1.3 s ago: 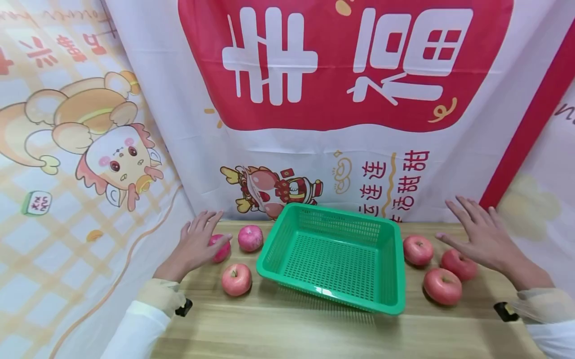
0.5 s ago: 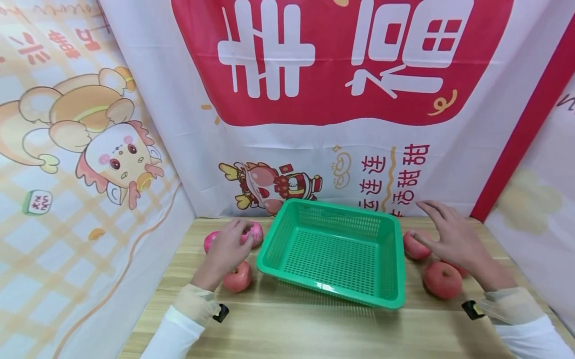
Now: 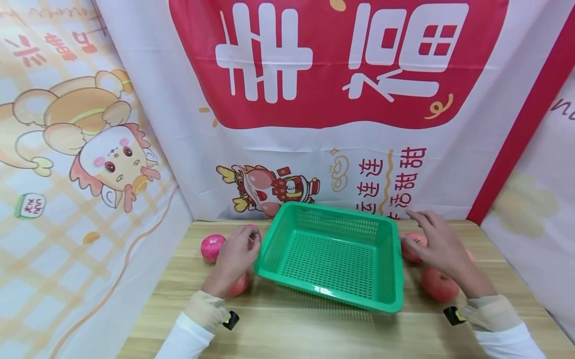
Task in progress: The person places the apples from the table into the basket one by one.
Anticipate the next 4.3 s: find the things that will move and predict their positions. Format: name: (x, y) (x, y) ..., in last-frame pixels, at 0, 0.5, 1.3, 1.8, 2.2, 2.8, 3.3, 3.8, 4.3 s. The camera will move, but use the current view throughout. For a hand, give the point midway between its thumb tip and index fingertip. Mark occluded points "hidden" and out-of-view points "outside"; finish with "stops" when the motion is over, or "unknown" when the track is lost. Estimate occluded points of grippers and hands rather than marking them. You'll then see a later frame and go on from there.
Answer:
left hand: (256, 237) (260, 237) (267, 236) (267, 235) (266, 237) (265, 243) (263, 249) (262, 252) (264, 242)
right hand: (399, 224) (390, 227) (387, 237) (388, 238) (388, 236) (386, 233) stops

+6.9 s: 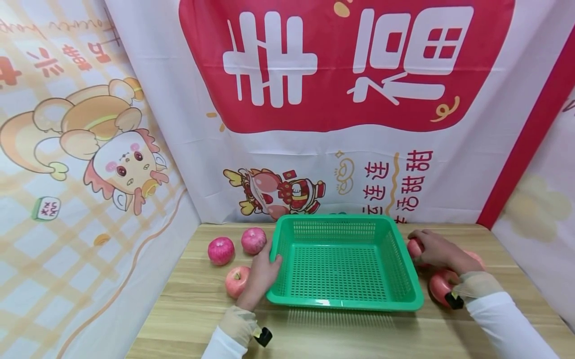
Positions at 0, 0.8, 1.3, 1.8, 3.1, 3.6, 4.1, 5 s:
red apple: (419, 250) (420, 249) (420, 243) (416, 237) (400, 223) (390, 224) (383, 225) (367, 228)
right hand: (405, 250) (405, 248) (403, 242) (401, 236) (385, 225) (375, 226) (369, 226) (356, 230)

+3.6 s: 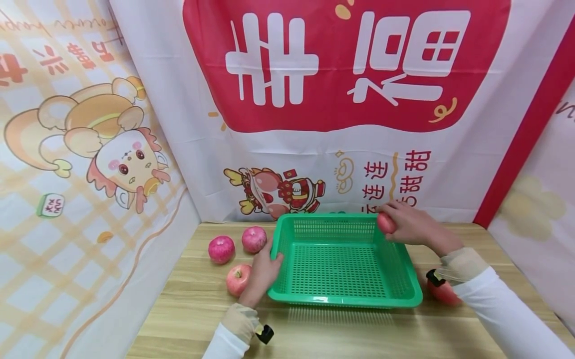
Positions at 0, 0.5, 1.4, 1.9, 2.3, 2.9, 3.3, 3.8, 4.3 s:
red apple: (389, 222) (382, 224) (367, 226) (359, 227) (353, 229) (345, 230) (341, 231) (335, 232) (329, 234)
right hand: (374, 224) (368, 225) (355, 228) (347, 228) (342, 230) (334, 233) (330, 234) (324, 235) (318, 237)

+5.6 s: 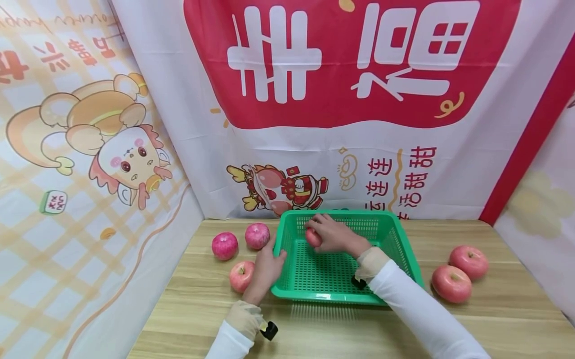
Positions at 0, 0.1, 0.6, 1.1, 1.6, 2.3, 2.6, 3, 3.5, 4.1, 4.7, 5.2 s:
red apple: (316, 236) (314, 237) (310, 239) (307, 240) stops
right hand: (305, 238) (304, 238) (299, 241) (297, 242) (294, 244) (294, 245) (294, 245) (294, 243) (294, 241) (298, 240) (306, 239) (319, 240)

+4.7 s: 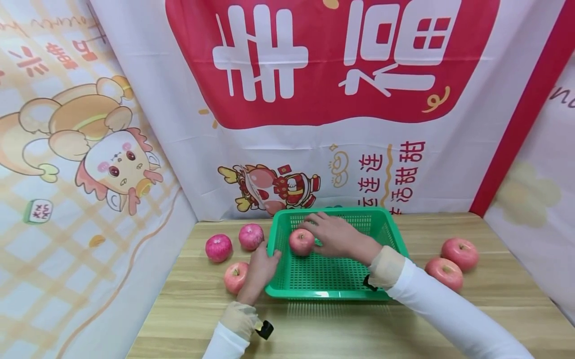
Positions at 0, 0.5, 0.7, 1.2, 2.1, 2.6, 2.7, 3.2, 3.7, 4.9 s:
right hand: (299, 238) (311, 239) (317, 237) (328, 235) (351, 235) (365, 234) (367, 235) (379, 238) (390, 242) (417, 254)

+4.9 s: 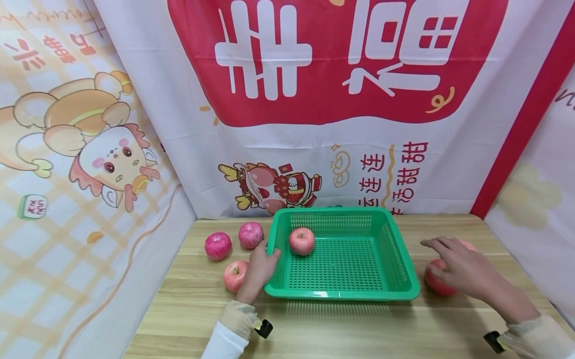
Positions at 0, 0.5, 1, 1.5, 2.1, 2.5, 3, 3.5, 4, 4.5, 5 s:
red apple: (440, 278) (440, 278) (440, 277) (440, 276) (439, 276) (438, 275) (437, 275) (437, 273) (437, 268) (434, 264) (433, 260)
right hand: (418, 256) (422, 267) (424, 274) (425, 275) (425, 274) (425, 275) (425, 275) (424, 273) (422, 268) (420, 266) (420, 262)

